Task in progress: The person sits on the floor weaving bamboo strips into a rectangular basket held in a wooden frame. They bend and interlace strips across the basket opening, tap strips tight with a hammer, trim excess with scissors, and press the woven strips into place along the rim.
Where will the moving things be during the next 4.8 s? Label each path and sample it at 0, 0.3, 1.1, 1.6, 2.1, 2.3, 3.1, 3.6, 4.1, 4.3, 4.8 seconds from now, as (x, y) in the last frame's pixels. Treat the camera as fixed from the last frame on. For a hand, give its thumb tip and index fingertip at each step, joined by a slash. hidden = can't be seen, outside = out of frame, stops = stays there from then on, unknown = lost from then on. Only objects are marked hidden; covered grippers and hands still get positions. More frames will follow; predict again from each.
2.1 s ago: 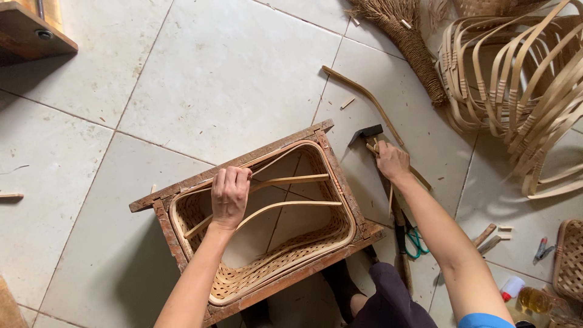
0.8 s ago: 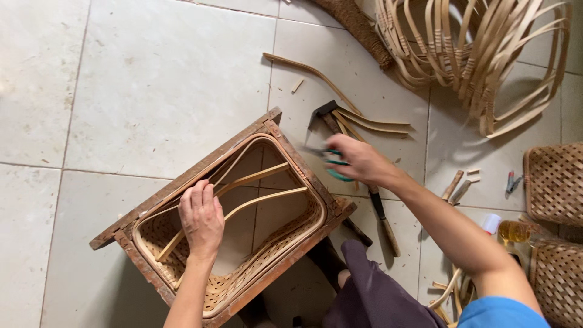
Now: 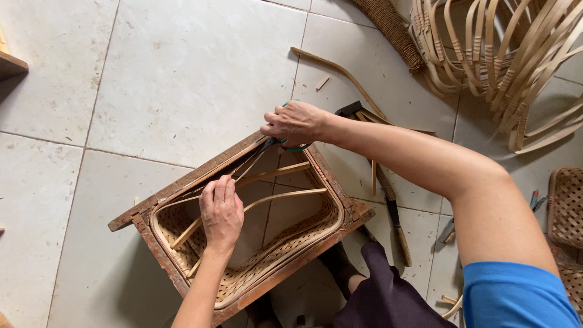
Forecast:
green-handled scissors: (271, 142) (268, 144) (265, 146) (263, 146) (262, 147) (259, 150) (255, 152) (254, 154) (250, 155) stops
right hand: (282, 151)/(271, 125) (271, 135)/(276, 126) (268, 140)/(271, 128) (279, 153)/(269, 125) (274, 157)/(268, 131) (266, 148)/(266, 133) (260, 147)/(263, 134) (269, 159)/(258, 133) (258, 147)/(261, 137) (258, 150)/(258, 135) (254, 151)/(253, 138)

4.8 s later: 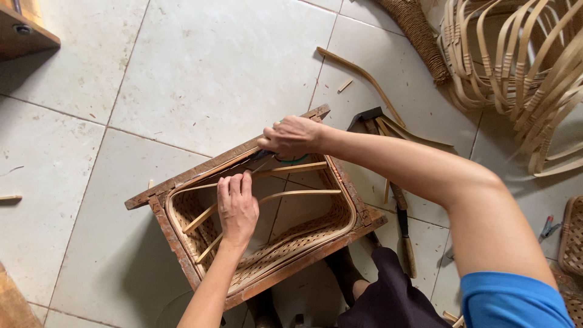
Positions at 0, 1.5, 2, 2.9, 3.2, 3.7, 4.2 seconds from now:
green-handled scissors: (266, 154) (262, 154) (262, 153) (247, 161) (248, 162) (251, 158) (254, 156)
right hand: (271, 148)/(271, 135) (264, 161)/(264, 133) (273, 160)/(263, 132) (251, 151)/(251, 143) (250, 154)/(254, 144) (262, 162)/(254, 140) (269, 162)/(258, 140)

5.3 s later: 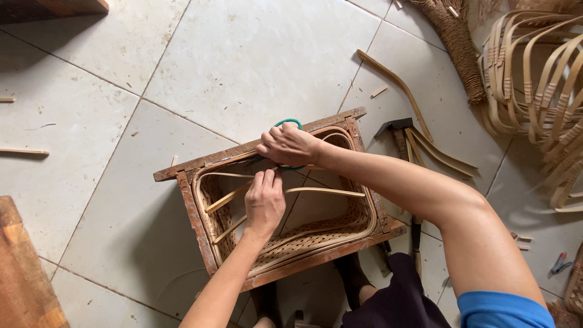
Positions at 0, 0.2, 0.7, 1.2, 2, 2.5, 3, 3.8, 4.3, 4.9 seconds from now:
green-handled scissors: (264, 157) (262, 156) (264, 156) (259, 157) (253, 158) (248, 159) (249, 157) (249, 159) (245, 159) (253, 134)
left hand: (276, 183)/(275, 179) (273, 181)/(275, 178) (276, 182)/(275, 175) (275, 183)/(276, 179) (273, 190)/(274, 176) (272, 191)/(275, 174) (280, 186)/(280, 171) (275, 193)/(277, 174) (275, 192)/(278, 171) (274, 190)/(274, 167)
right hand: (268, 150)/(272, 141) (268, 149)/(272, 139) (278, 163)/(269, 136) (266, 153)/(267, 141) (258, 152)/(263, 142) (253, 153)/(254, 143) (264, 155)/(258, 137) (250, 154)/(261, 146) (248, 152)/(256, 143) (252, 139)/(266, 125)

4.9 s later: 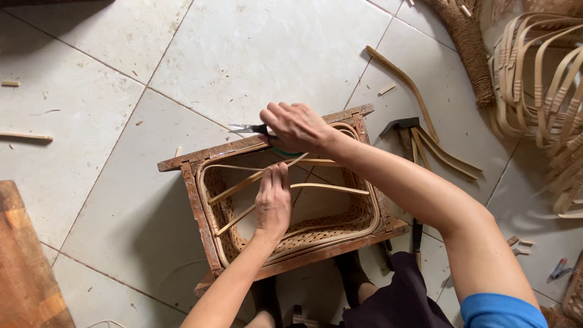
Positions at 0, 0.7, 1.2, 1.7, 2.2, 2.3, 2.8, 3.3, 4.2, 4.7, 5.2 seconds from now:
green-handled scissors: (261, 129) (388, 167) stops
short bamboo strip: hidden (441, 181) (441, 181) (460, 173) (403, 231) (392, 233) (413, 217) (427, 228) (342, 194) (337, 192) (332, 192)
long thin bamboo rim strip: (283, 166) (271, 151) (272, 155) (272, 155) (272, 155) (272, 155) (272, 155) (272, 155) (272, 155) (278, 142) (277, 142)
left hand: (278, 186)/(279, 163) (273, 153)/(266, 143) (324, 270)/(317, 247) (319, 270)/(320, 246) (324, 260)/(322, 242) (324, 254)/(324, 242) (325, 250)/(322, 246) (322, 273)/(323, 247) (321, 266)/(318, 250) (285, 150)/(282, 142) (281, 149)/(279, 143)
right hand: (259, 135)/(273, 121) (372, 174)/(378, 167) (410, 144)/(419, 138) (422, 130)/(423, 127) (344, 248)/(346, 243) (349, 244)/(349, 241) (368, 238)/(370, 234) (359, 234)/(352, 223) (330, 138)/(326, 149) (314, 148)/(317, 154) (314, 150)/(315, 148)

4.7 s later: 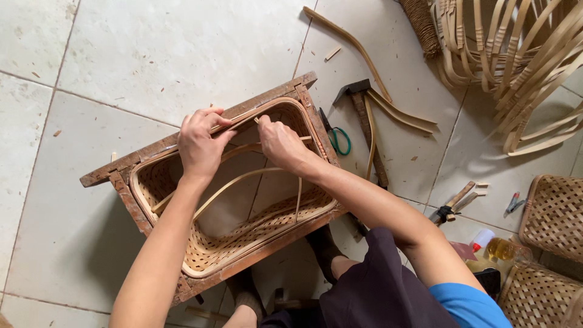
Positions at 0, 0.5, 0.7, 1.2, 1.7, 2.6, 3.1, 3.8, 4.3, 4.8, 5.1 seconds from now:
short bamboo strip: (295, 169) (291, 169) (284, 154) stops
short bamboo strip: (401, 112) (401, 112) (401, 112) (403, 110) (267, 181) (275, 182) (275, 181) (264, 162) stops
short bamboo strip: (373, 138) (373, 138) (373, 138) (373, 138) (373, 138) (373, 138) (373, 138) (376, 144) (392, 131) (230, 185) (232, 190)
long thin bamboo rim strip: (223, 127) (223, 126) (220, 133) (220, 133) (220, 133) (218, 132) (218, 127) (201, 137) (208, 129) stops
left hand: (233, 133)/(227, 126) (228, 133)/(223, 127) (226, 148)/(224, 135) (269, 258)/(261, 237) (271, 256)/(263, 240) (223, 136)/(216, 128) (221, 131)/(215, 125) (188, 149)/(187, 142) (201, 139)/(198, 132) stops
right hand: (264, 126)/(269, 133) (262, 129)/(264, 126) (355, 73)/(354, 73) (382, 84)/(384, 76) (248, 118)/(244, 125) (250, 133)/(253, 136) (247, 137)/(249, 139) (370, 103)/(384, 93) (387, 75)/(386, 72) (219, 122)/(214, 128) (217, 132)/(217, 138)

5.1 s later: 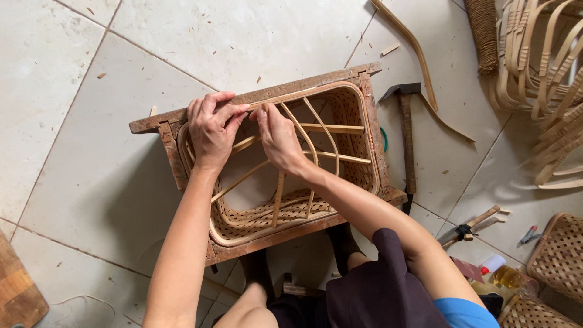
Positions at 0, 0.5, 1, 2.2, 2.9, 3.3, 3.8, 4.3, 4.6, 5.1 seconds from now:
wooden-handled hammer: (408, 134) (408, 134) (408, 134) (408, 134) (408, 134) (408, 134) (404, 130) (408, 109) (277, 124) (317, 122)
short bamboo strip: (281, 173) (286, 171) (283, 159) stops
short bamboo strip: (442, 122) (442, 122) (442, 122) (269, 161) (262, 174) (255, 177) (251, 162) stops
long thin bamboo rim strip: (250, 108) (251, 108) (244, 114) (236, 107) (240, 105) (237, 107) (254, 98) stops
left hand: (245, 114)/(243, 106) (242, 115)/(242, 107) (213, 127)/(216, 121) (211, 119)/(208, 114) (215, 115)/(212, 111) (209, 120)/(209, 115) (209, 138)/(214, 110) (194, 204)/(169, 181) (213, 215)/(195, 192) (209, 118)/(229, 104)
right hand: (261, 112)/(258, 119) (259, 126)/(263, 130) (343, 97)/(332, 86) (254, 94)/(248, 99) (237, 126)/(245, 133) (231, 138)/(235, 128) (395, 135)/(409, 120) (394, 119)/(393, 117) (285, 132)/(276, 106) (319, 134)/(313, 104)

